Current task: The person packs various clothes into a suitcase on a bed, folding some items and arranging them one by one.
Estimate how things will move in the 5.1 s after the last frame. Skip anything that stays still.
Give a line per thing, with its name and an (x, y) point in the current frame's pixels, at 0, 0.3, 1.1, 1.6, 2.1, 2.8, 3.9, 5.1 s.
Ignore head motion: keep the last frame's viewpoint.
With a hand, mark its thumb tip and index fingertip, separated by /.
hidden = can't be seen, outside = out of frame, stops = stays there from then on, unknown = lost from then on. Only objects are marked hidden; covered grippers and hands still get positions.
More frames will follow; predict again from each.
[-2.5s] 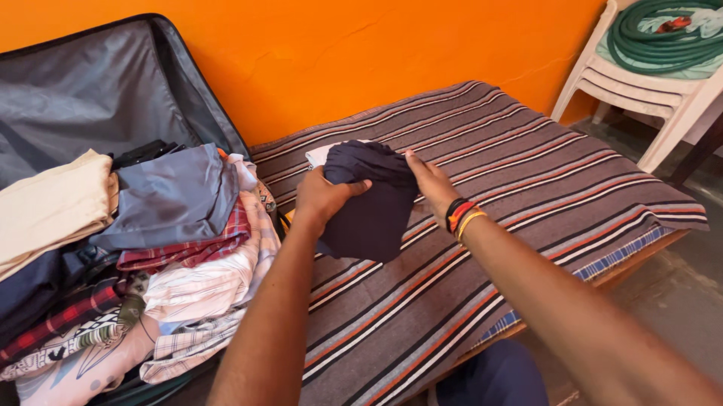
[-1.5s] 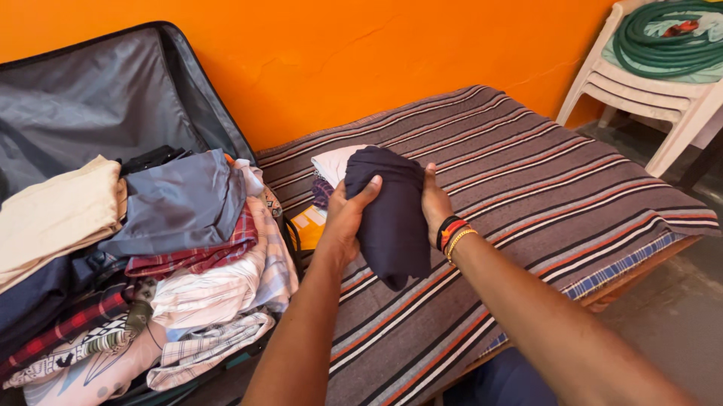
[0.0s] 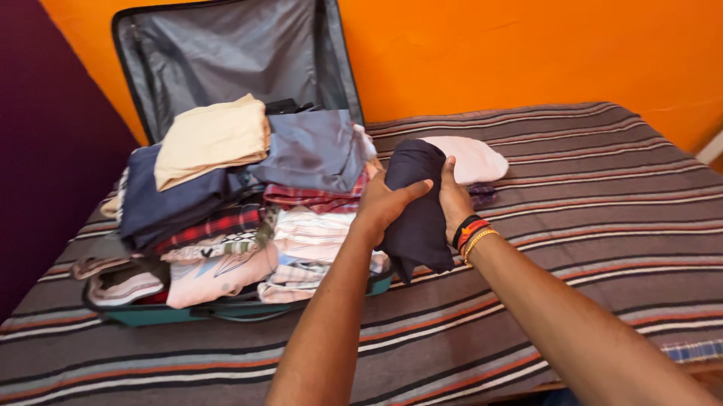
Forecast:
folded navy garment: (418, 206) (393, 207) (306, 148) (297, 155) (304, 151) (307, 171) (315, 175) (316, 174)
left hand: (430, 184)/(412, 174) (398, 180)/(385, 171) (284, 114)/(249, 129) (282, 127)/(232, 130) (290, 129)/(245, 114) (303, 149)/(280, 126) (308, 144)/(290, 126) (307, 144)/(290, 130)
right hand: (454, 157)/(427, 177) (428, 152)/(405, 169) (336, 122)/(323, 143) (309, 155)/(323, 136) (324, 146)/(333, 113) (319, 169)/(316, 142) (322, 159)/(327, 144) (320, 156)/(325, 141)

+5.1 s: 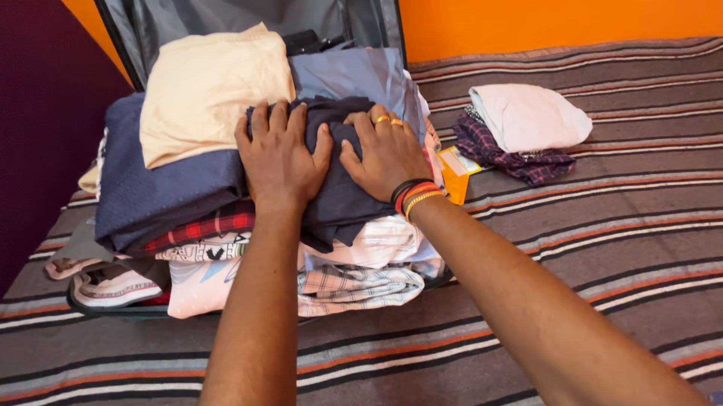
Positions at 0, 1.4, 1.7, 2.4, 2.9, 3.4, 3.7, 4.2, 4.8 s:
left hand: (324, 127)/(300, 105) (324, 130)/(300, 108) (324, 130)/(300, 107) (324, 130)/(300, 106) (327, 132)/(299, 104) (334, 124)/(304, 114) (337, 112)/(302, 106) (336, 118)/(307, 94) (335, 120)/(307, 98)
right hand: (343, 145)/(351, 123) (343, 148)/(352, 124) (343, 148)/(352, 125) (343, 148)/(352, 125) (344, 148)/(352, 124) (349, 145)/(357, 121) (352, 145)/(359, 119) (351, 146)/(358, 116) (350, 147)/(356, 108)

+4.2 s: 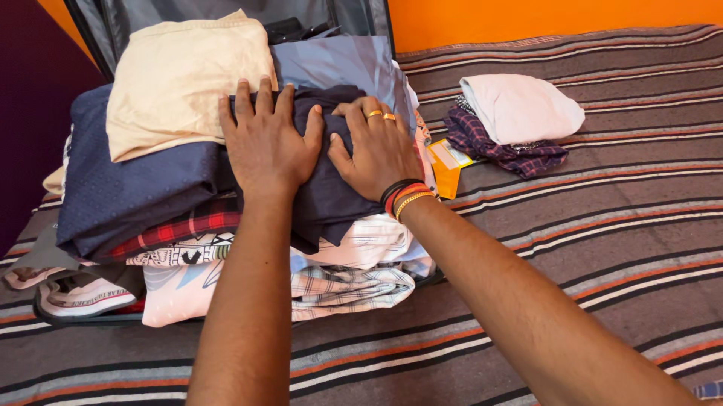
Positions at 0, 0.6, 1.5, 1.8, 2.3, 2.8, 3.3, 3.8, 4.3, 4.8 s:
folded navy garment: (323, 167) (323, 170) (320, 175) (319, 176) (281, 161) stops
left hand: (317, 110)/(285, 84) (316, 111)/(285, 88) (315, 114)/(286, 91) (313, 113)/(284, 90) (308, 116)/(269, 81) (439, 97)/(413, 69) (507, 136)/(483, 114) (505, 152)/(484, 133) (498, 153)/(474, 130) (507, 140)/(472, 119)
right hand: (333, 140)/(340, 107) (333, 141)/(338, 99) (332, 143)/(339, 101) (330, 144)/(337, 102) (376, 175)/(379, 122) (511, 194)/(520, 157) (610, 191)/(605, 156) (621, 190)/(597, 162) (572, 190)/(577, 159) (543, 161)/(569, 126)

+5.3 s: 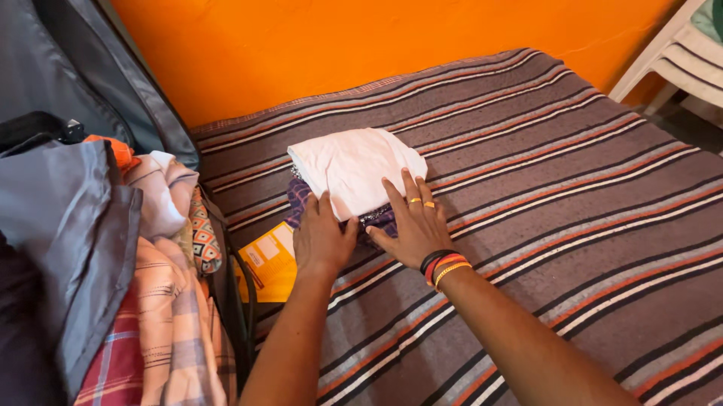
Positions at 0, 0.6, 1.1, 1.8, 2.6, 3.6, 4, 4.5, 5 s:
folded pale pink garment: (357, 169) (357, 169) (357, 169) (357, 169) (368, 184) (368, 218) (337, 208) (29, 121) outside
left hand: (356, 220)/(323, 192) (350, 220)/(322, 214) (345, 201)/(298, 205) (374, 204)/(366, 174) (365, 167)/(342, 142) (366, 192)/(333, 170) (307, 170)/(284, 162) outside outside
right hand: (371, 234)/(387, 178) (372, 229)/(399, 192) (372, 273)/(388, 235) (372, 267)/(390, 232) (369, 268)/(388, 236) (376, 284)/(388, 254) (385, 325)/(389, 286) (390, 378)/(396, 348) (122, 262)/(166, 233)

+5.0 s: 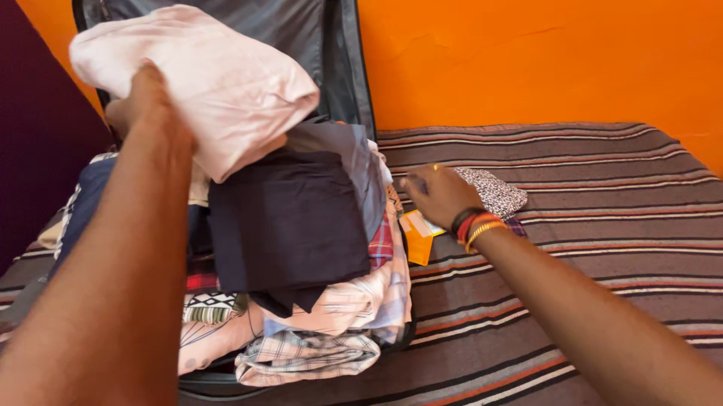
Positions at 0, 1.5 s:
folded pale pink garment: (201, 88) (182, 144)
left hand: (159, 53)/(150, 75) (217, 121)/(190, 104)
right hand: (404, 186)/(413, 181) (261, 125)/(295, 96)

